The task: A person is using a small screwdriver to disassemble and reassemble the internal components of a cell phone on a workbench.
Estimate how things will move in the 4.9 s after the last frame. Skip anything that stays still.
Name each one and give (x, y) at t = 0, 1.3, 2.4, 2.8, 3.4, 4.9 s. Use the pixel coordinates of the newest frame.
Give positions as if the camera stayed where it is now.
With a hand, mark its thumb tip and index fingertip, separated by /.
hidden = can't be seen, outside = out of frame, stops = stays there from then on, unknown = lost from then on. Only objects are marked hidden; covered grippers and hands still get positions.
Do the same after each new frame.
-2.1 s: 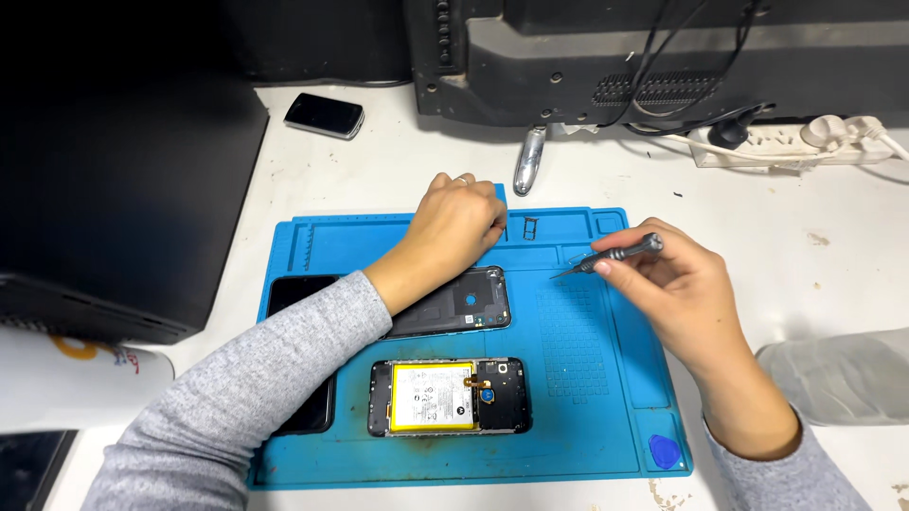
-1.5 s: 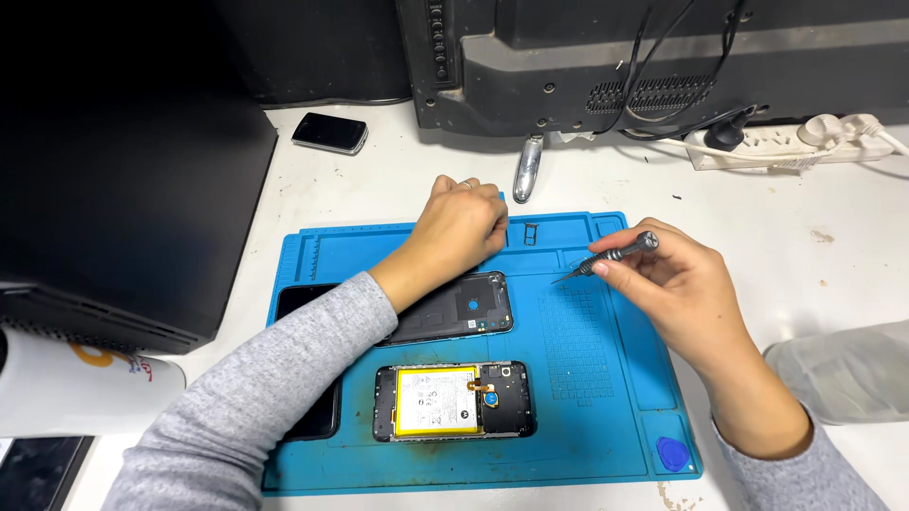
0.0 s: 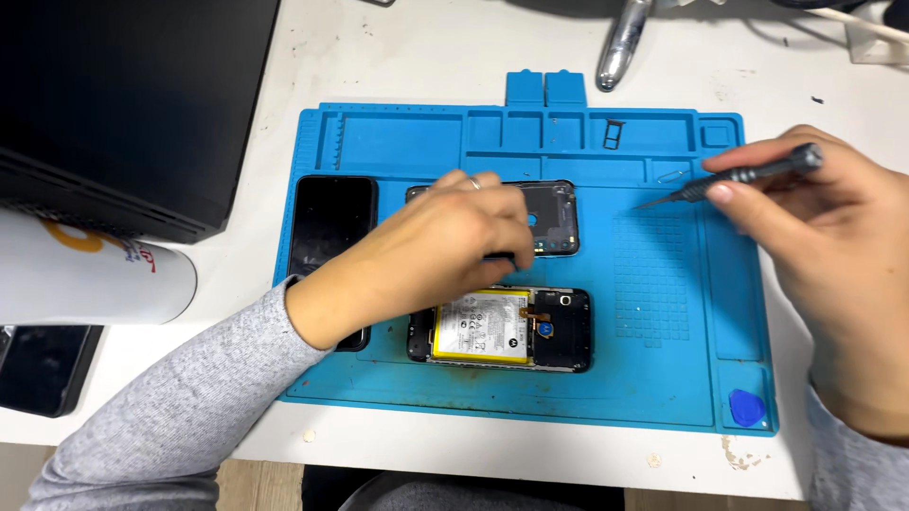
left hand: (509, 268)/(515, 269) (532, 254)/(512, 269) (605, 286)/(567, 298) (606, 288)/(565, 300) (587, 276)/(564, 307) (580, 292)/(582, 297)

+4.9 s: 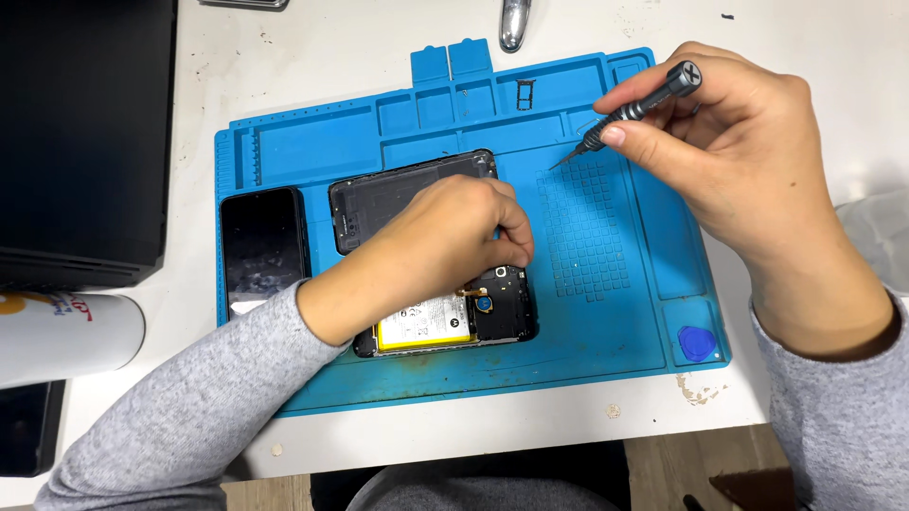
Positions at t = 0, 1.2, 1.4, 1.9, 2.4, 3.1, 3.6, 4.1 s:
small grey precision screwdriver: (628, 114) (612, 135) (611, 137) (611, 136) (609, 135) (611, 135) (566, 202) (536, 218)
left hand: (521, 259)/(523, 262) (516, 255)/(532, 252) (520, 259)/(526, 268) (517, 266)/(518, 279) (530, 265)/(527, 268) (516, 253)/(525, 255) (429, 362)/(416, 258) (417, 351)/(407, 267)
right hand: (603, 129)/(609, 104) (586, 147)/(592, 130) (583, 150)/(589, 135) (583, 149)/(590, 135) (584, 149)/(590, 132) (585, 149)/(591, 129) (549, 228)/(541, 187) (525, 235)/(525, 215)

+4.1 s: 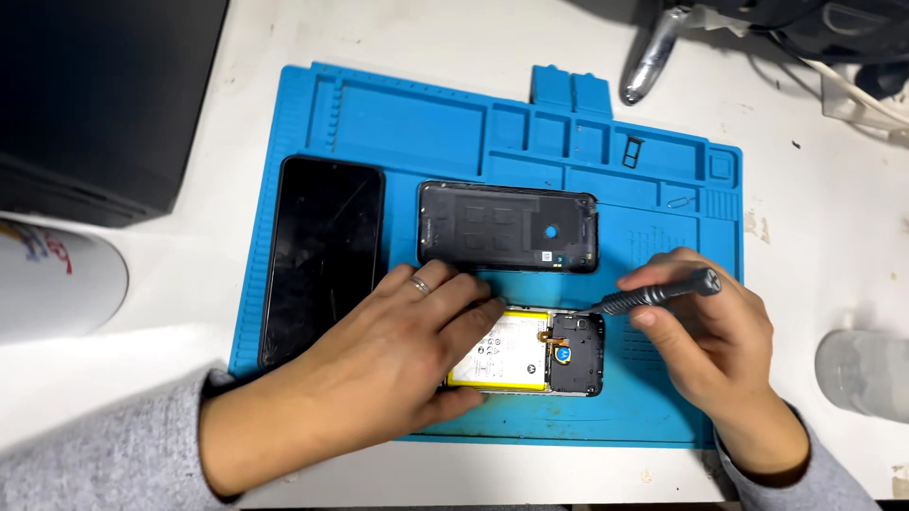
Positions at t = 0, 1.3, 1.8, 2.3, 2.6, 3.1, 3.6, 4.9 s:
small grey precision screwdriver: (653, 295) (628, 302) (623, 296) (619, 298) (625, 299) (630, 309) (622, 314) (619, 311)
left hand: (484, 395)/(502, 306) (475, 401)/(499, 304) (480, 397)/(498, 304) (463, 389)/(503, 367) (460, 389)/(503, 367) (462, 391)/(503, 365) (464, 390)/(504, 362) (454, 390)/(502, 367)
right hand: (639, 309)/(636, 285) (593, 309)/(608, 292) (622, 291)/(593, 272) (627, 297)/(602, 282) (614, 299)/(626, 276) (609, 314)/(597, 301) (630, 318)/(604, 302) (610, 318)/(644, 321)

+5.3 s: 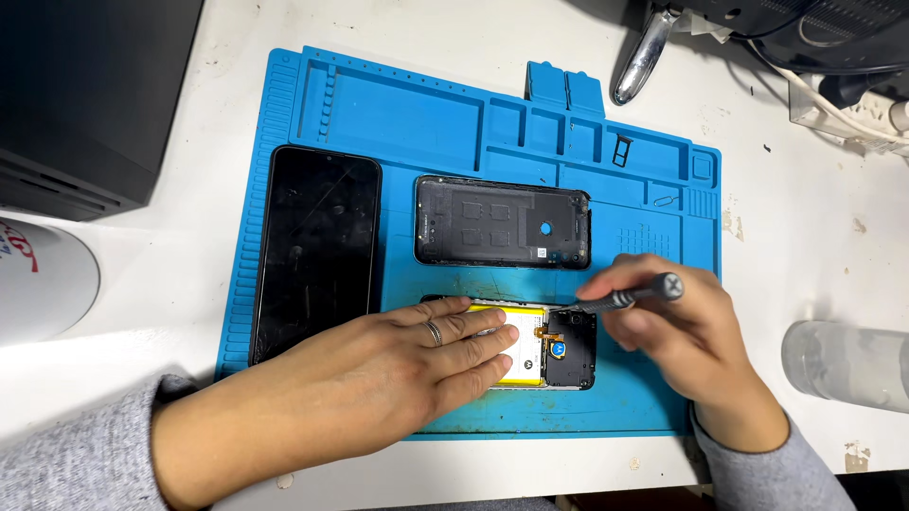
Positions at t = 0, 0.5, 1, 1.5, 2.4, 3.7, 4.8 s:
small grey precision screwdriver: (618, 299) (630, 304) (605, 332) (629, 319) (714, 304) (681, 315) (664, 320)
right hand: (624, 307)/(589, 296) (590, 308)/(593, 306) (571, 319)/(614, 331) (624, 323)/(579, 306) (707, 311)/(685, 290) (657, 321)/(649, 305) (626, 323)/(674, 320)

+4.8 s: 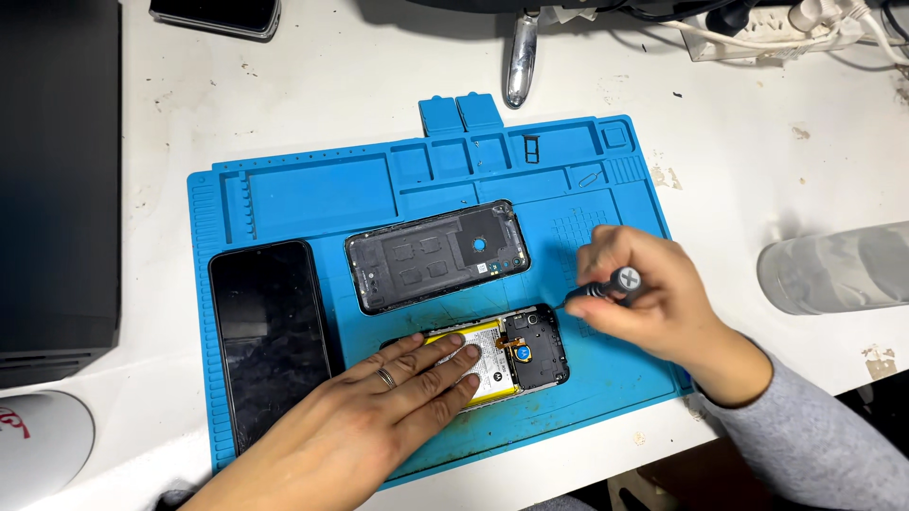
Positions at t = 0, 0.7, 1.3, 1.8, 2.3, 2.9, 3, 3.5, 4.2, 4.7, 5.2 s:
right hand: (567, 305)/(607, 288) (572, 287)/(556, 272) (571, 281)/(622, 295) (604, 298)/(583, 288) (591, 301)/(585, 292) (578, 262)/(621, 302) (572, 267)/(556, 262) (588, 303)/(573, 300) (618, 277)/(588, 279) (604, 302)/(577, 293) (574, 292)/(572, 296)

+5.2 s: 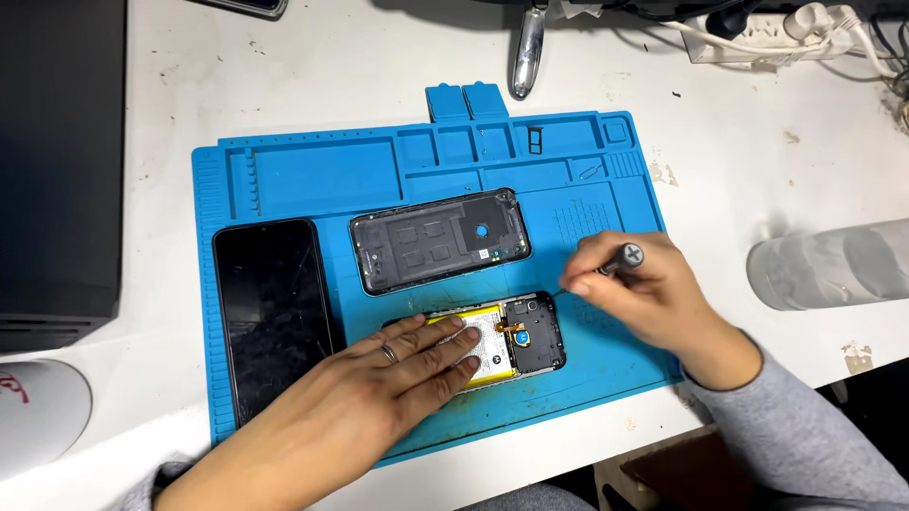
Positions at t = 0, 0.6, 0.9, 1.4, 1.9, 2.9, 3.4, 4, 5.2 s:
right hand: (574, 281)/(572, 285) (576, 271)/(593, 284) (615, 277)/(571, 285) (571, 278)/(555, 270) (576, 287)/(594, 288) (573, 283)/(586, 285) (593, 288)/(580, 278) (572, 291)/(569, 291) (591, 277)/(603, 285)

